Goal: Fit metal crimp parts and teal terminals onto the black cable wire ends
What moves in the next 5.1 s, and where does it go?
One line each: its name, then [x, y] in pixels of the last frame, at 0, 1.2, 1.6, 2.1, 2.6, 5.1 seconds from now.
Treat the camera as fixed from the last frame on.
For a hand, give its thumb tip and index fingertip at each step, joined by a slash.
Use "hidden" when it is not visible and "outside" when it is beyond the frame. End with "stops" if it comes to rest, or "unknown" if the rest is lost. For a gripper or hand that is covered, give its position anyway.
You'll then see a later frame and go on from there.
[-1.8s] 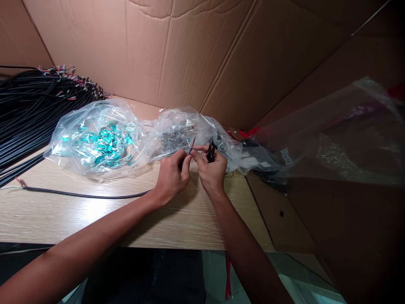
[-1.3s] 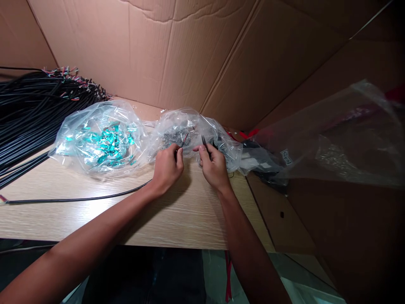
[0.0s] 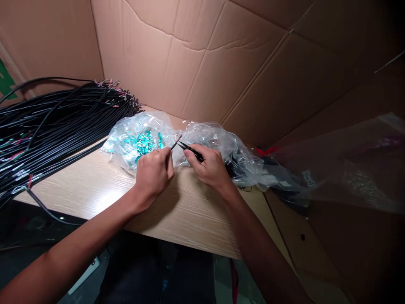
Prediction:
black cable with stripped wire ends: [81, 224] [64, 225] [64, 226] [65, 227] [65, 227] [130, 207]
small black thread snips: [193, 152] [172, 140] [172, 139] [173, 140] [173, 140] [239, 159]
left hand: [168, 154]/[169, 162] [150, 144]/[154, 149] [150, 144]/[154, 149] [151, 146]/[155, 148] [150, 149]/[152, 151] [214, 163]/[212, 172]
right hand: [184, 150]/[185, 155] [160, 139]/[171, 148] [161, 138]/[170, 148] [163, 140]/[171, 148] [160, 138]/[171, 149] [223, 156]/[218, 156]

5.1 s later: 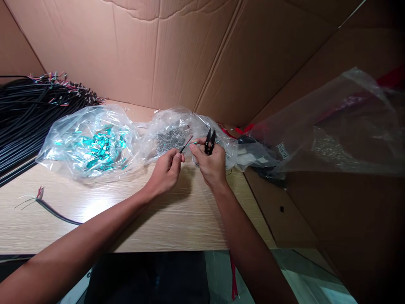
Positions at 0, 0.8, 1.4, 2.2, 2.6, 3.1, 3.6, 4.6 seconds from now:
black cable with stripped wire ends: [79, 224] [80, 225] [79, 225] [77, 222] [77, 225] [100, 212] [96, 208] [95, 202]
left hand: [182, 152]/[182, 162] [184, 162]/[182, 169] [182, 159]/[180, 168] [182, 151]/[182, 161] [178, 153]/[177, 155] [181, 154]/[180, 159] [178, 158]/[182, 164] [168, 163]/[175, 165]
right hand: [190, 143]/[191, 143] [189, 143]/[187, 145] [191, 141]/[193, 146] [189, 143]/[188, 148] [189, 151]/[190, 154] [196, 144]/[191, 154] [193, 150]/[196, 158] [192, 147]/[193, 153]

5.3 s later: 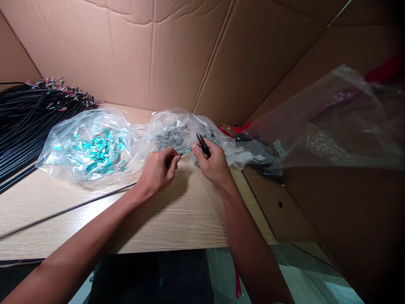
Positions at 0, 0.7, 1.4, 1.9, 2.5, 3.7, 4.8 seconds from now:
black cable with stripped wire ends: [89, 201] [94, 211] [83, 196] [89, 203] [82, 198] [80, 206] [76, 208]
left hand: [179, 157]/[177, 165] [171, 154]/[174, 161] [174, 156]/[172, 161] [173, 155]/[173, 160] [173, 157]/[172, 160] [177, 156]/[175, 162] [179, 158]/[176, 164]
right hand: [192, 145]/[195, 152] [189, 148]/[192, 156] [191, 148]/[192, 150] [186, 153]/[190, 152] [185, 152]/[189, 151] [182, 149]/[185, 149] [184, 149]/[186, 149]

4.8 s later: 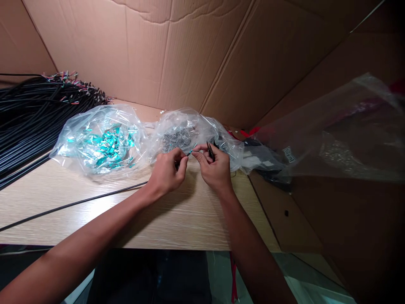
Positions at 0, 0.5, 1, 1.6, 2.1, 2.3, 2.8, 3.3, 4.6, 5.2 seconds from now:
black cable with stripped wire ends: [85, 200] [86, 198] [85, 198] [88, 196] [87, 196] [86, 195] [44, 219] [10, 264] [7, 268] [2, 274]
small black thread snips: [210, 152] [209, 154] [211, 153] [213, 150] [208, 152] [206, 151] [193, 130] [146, 129] [138, 130] [140, 130]
left hand: [187, 158]/[184, 165] [189, 158]/[185, 164] [186, 159]/[181, 166] [182, 159]/[182, 166] [180, 159]/[181, 166] [179, 161]/[181, 167] [163, 144]/[168, 152] [122, 133]/[131, 141] [123, 137]/[129, 147] [124, 136]/[132, 147]
right hand: [193, 150]/[194, 150] [189, 154]/[189, 150] [191, 148]/[192, 149] [190, 149]/[189, 149] [190, 150]/[191, 152] [187, 150]/[188, 153] [172, 126]/[180, 136] [135, 131]/[149, 137] [125, 132]/[138, 140] [128, 132]/[141, 139]

